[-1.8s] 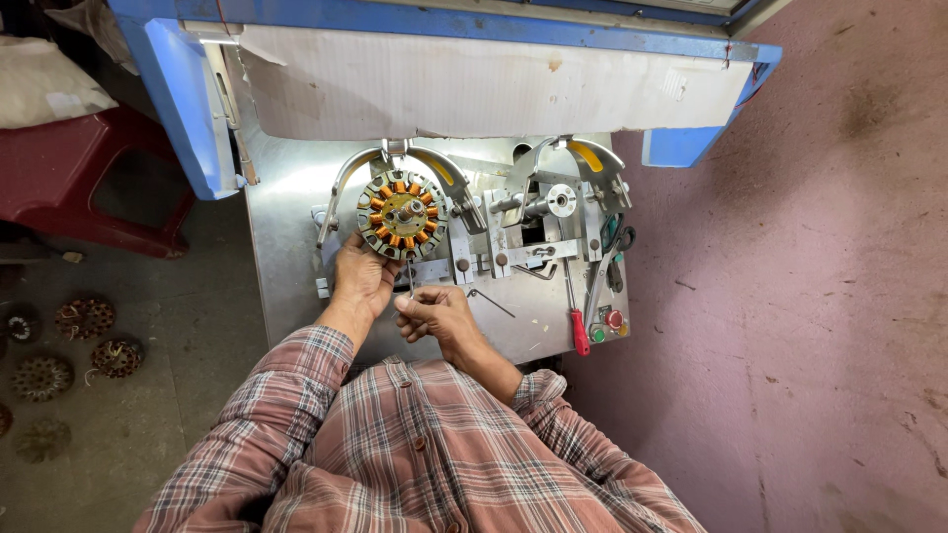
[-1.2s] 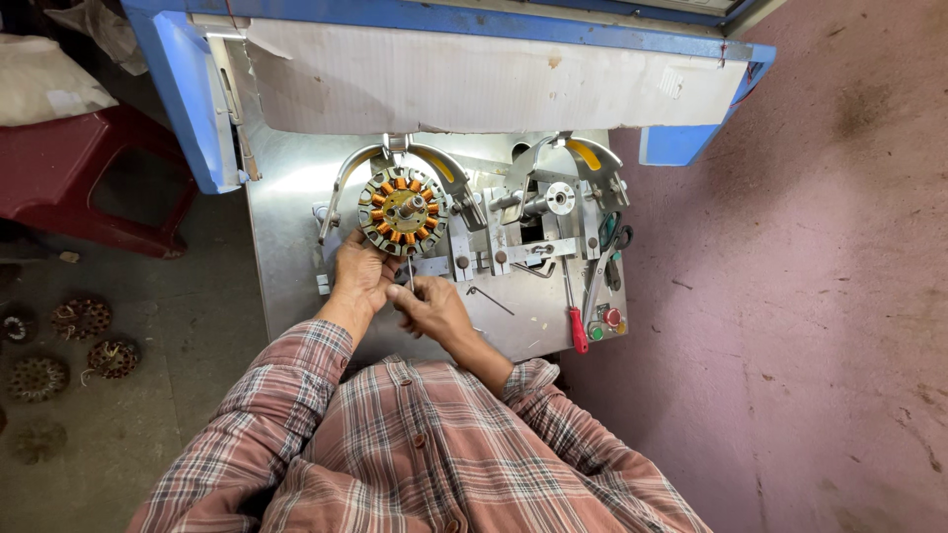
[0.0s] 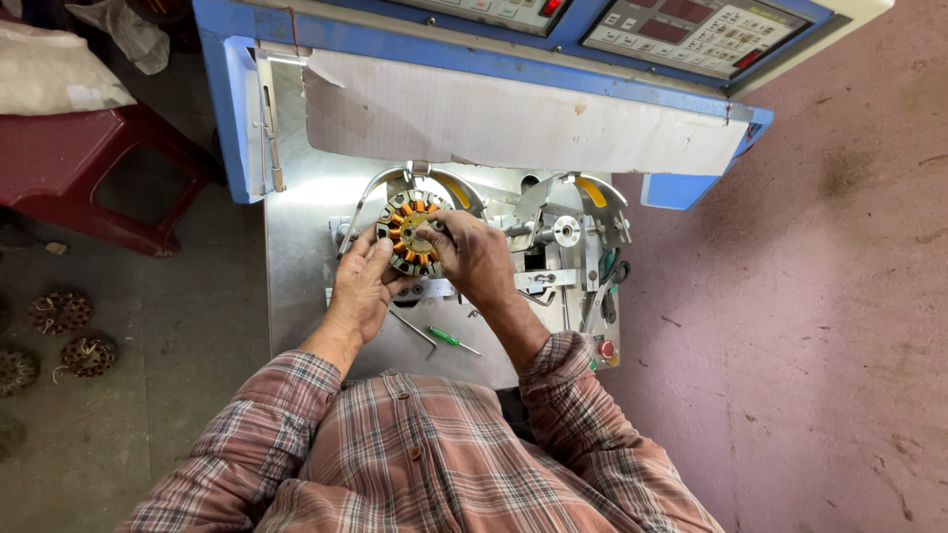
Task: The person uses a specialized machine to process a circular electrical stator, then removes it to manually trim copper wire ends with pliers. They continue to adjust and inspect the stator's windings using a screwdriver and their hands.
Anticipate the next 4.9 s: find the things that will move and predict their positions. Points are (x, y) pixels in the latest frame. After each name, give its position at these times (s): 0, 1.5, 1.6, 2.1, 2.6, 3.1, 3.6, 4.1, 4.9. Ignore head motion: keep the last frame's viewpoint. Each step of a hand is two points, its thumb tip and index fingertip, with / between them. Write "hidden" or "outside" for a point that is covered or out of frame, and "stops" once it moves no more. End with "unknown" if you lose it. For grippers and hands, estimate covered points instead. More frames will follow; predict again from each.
fully wound copper stator: (416, 232) (408, 376) (411, 382) (333, 434) (125, 503) outside outside outside outside
left hand: (385, 240)/(394, 220) (456, 453)/(372, 360) (453, 462)/(364, 374) (342, 528)/(240, 470) outside outside outside outside outside
right hand: (419, 227)/(429, 217) (469, 335)/(448, 329) (462, 335)/(442, 333) (368, 370)/(349, 375) (163, 426)/(139, 434) outside outside outside outside

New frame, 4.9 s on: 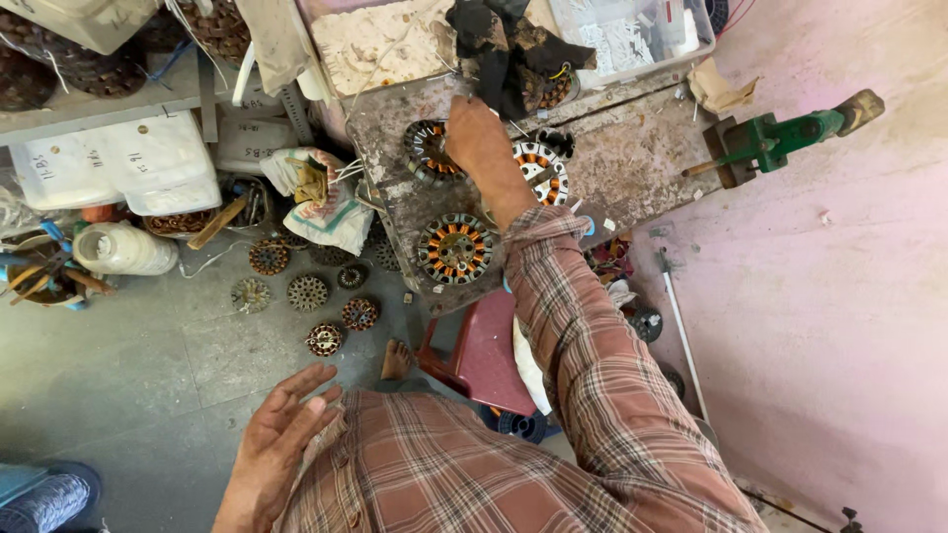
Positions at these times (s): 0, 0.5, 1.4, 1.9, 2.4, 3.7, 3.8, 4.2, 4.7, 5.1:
partly wound copper stator: (434, 150) (455, 182) outside outside outside outside outside outside outside outside
left hand: (316, 401)/(320, 370) (336, 393)/(340, 348) outside outside outside outside outside outside outside outside
right hand: (453, 122)/(458, 101) (515, 166)/(503, 161) outside outside outside outside outside outside outside outside

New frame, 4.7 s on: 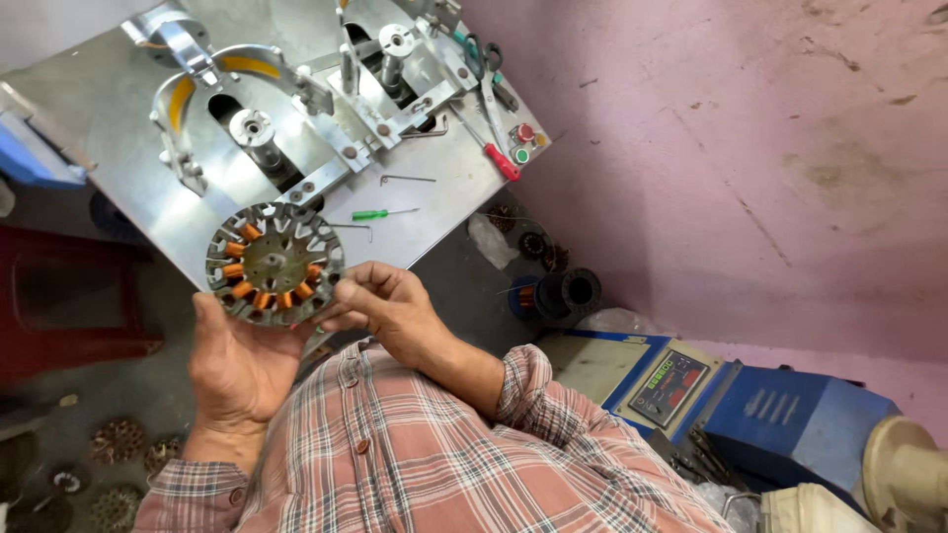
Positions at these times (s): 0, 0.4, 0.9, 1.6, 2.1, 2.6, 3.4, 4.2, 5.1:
partly wound copper stator: (274, 265) (230, 268) (186, 274) (181, 267) (184, 258) (158, 257) (157, 248) (175, 239) (169, 240)
teal-handled pliers: (486, 71) (486, 71) (416, 155) (404, 184) (419, 161) hidden hidden (89, 303) outside
left hand: (192, 295)/(260, 243) (155, 285)/(212, 246) (127, 296)/(153, 264) (143, 281)/(150, 259) (149, 269)/(156, 248) (131, 261)/(131, 238) (155, 256)/(130, 232) (177, 246)/(146, 222) (173, 246)/(142, 226)
right hand: (346, 282)/(335, 284) (466, 181)/(472, 168) (478, 180)/(490, 160) (493, 170)/(505, 158) (536, 123)/(534, 118) (370, 308)/(350, 240) (346, 314)/(357, 305) (349, 296)/(392, 301) (350, 296)/(370, 288)

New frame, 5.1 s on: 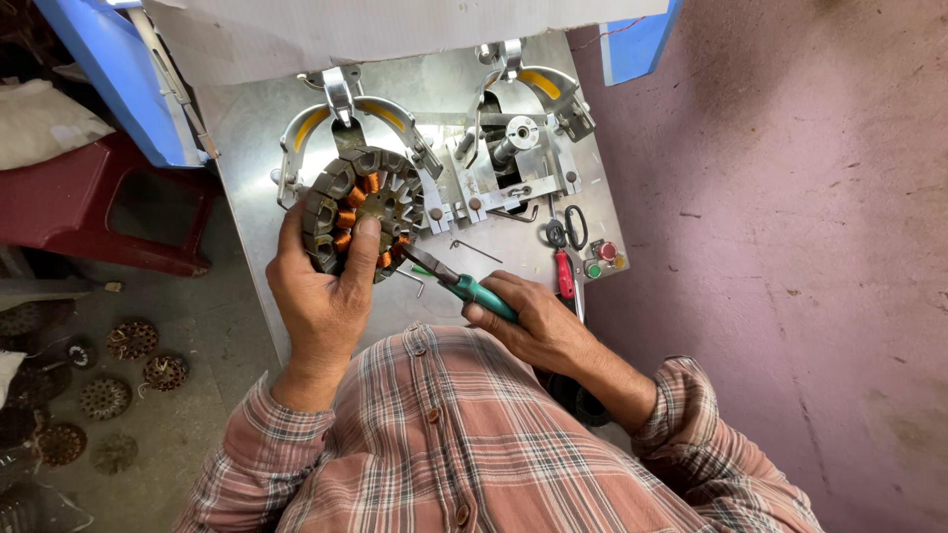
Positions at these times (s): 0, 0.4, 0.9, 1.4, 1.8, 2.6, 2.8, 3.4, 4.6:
partly wound copper stator: (364, 215) (376, 214) (381, 216) (371, 213) (379, 212) (374, 209) (377, 211) (371, 209) (390, 221)
teal-handled pliers: (462, 286) (465, 285) (456, 286) (469, 282) (469, 281) (466, 282) (467, 279) (459, 278) (617, 250)
left hand: (370, 222)/(346, 194) (386, 224)/(361, 192) (389, 226)/(365, 196) (380, 221)/(356, 195) (388, 223)/(363, 192) (382, 217)/(359, 189) (387, 218)/(363, 187) (381, 217)/(358, 186) (379, 222)/(370, 199)
right hand: (467, 316)/(475, 313) (461, 309)/(473, 323) (435, 320)/(454, 319) (475, 316)/(472, 310) (465, 305)/(476, 302) (473, 317)/(476, 318) (471, 315)/(479, 316) (458, 306)/(468, 322) (595, 276)/(589, 284)

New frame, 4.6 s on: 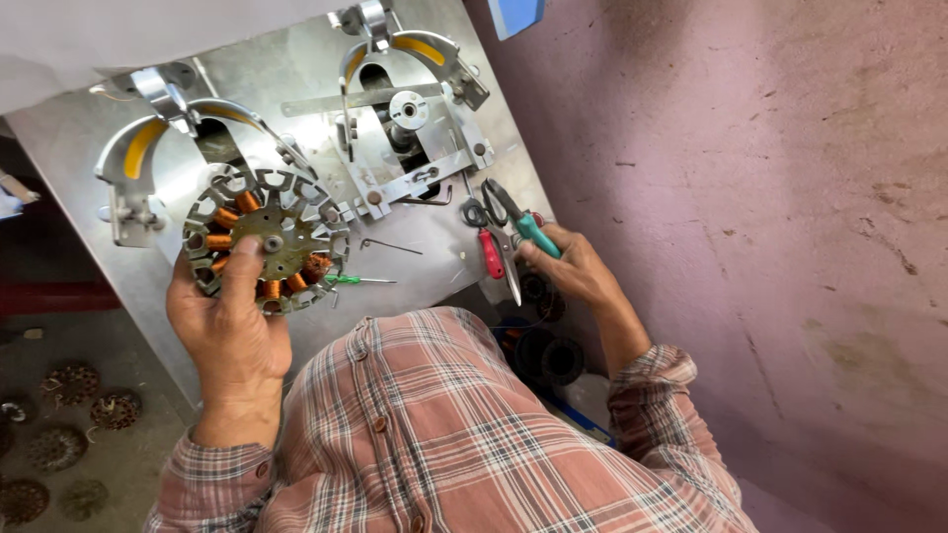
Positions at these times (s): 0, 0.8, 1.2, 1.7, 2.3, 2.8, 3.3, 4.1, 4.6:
partly wound copper stator: (267, 240) (281, 257) (286, 257) (284, 261) (279, 266) (288, 267) (288, 263) (283, 264) (291, 263)
teal-handled pliers: (523, 224) (471, 167) (455, 184) stops
small copper wire coil: (315, 268) (315, 277) (319, 279) (324, 275) (421, 258) (428, 249) (437, 238) stops
left hand: (250, 244)/(236, 220) (198, 271)/(244, 231) (194, 275)/(247, 236) (201, 276)/(253, 239) (195, 284)/(246, 243) (202, 283)/(251, 243) (206, 280)/(256, 246) (197, 285)/(243, 247) (206, 285)/(243, 247)
right hand: (519, 248)/(518, 255) (472, 198)/(478, 179) (361, 267)/(340, 217) (354, 276)/(353, 238) (433, 258)/(420, 241) (449, 232)/(440, 217) (363, 275)/(358, 274) (372, 260)/(359, 246) (376, 265)/(373, 262)

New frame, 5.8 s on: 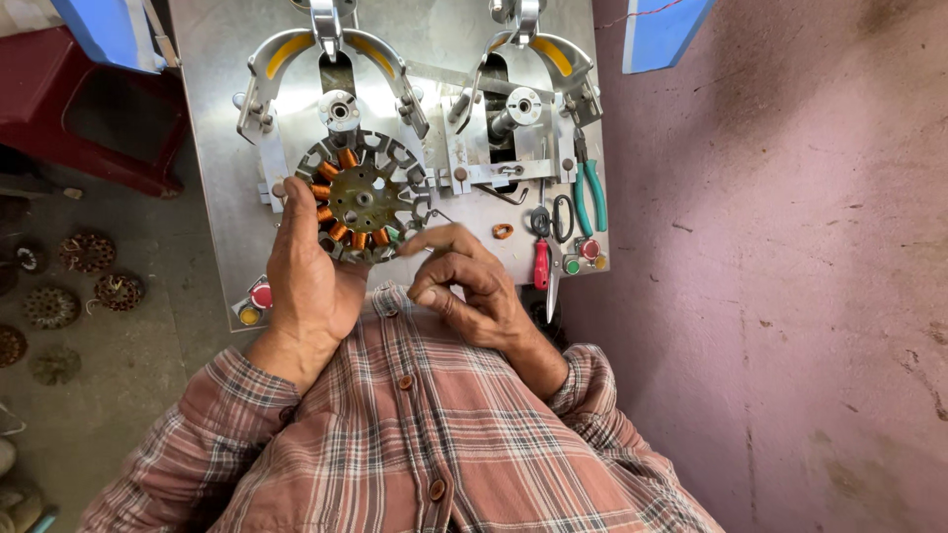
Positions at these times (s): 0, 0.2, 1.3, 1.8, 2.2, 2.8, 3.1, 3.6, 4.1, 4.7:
partly wound copper stator: (363, 197) (351, 195) (372, 206) (383, 209) (383, 214) (395, 224) (394, 230) (389, 220) (377, 211) (381, 216)
left hand: (285, 187)/(331, 166) (279, 186)/(323, 162) (302, 196)/(333, 173) (313, 192)/(351, 175) (320, 195)/(355, 185) (338, 202)/(367, 200) (341, 207)/(368, 201) (328, 206)/(360, 206) (308, 204)/(344, 193) (318, 201)/(355, 193)
right hand: (417, 295)/(418, 292) (441, 273)/(441, 275) (482, 235)/(488, 217) (439, 259)/(433, 227) (438, 257)/(427, 244) (426, 260)/(435, 241) (427, 253)/(437, 245) (426, 271)/(420, 249) (425, 276)/(401, 247) (439, 254)/(406, 252)

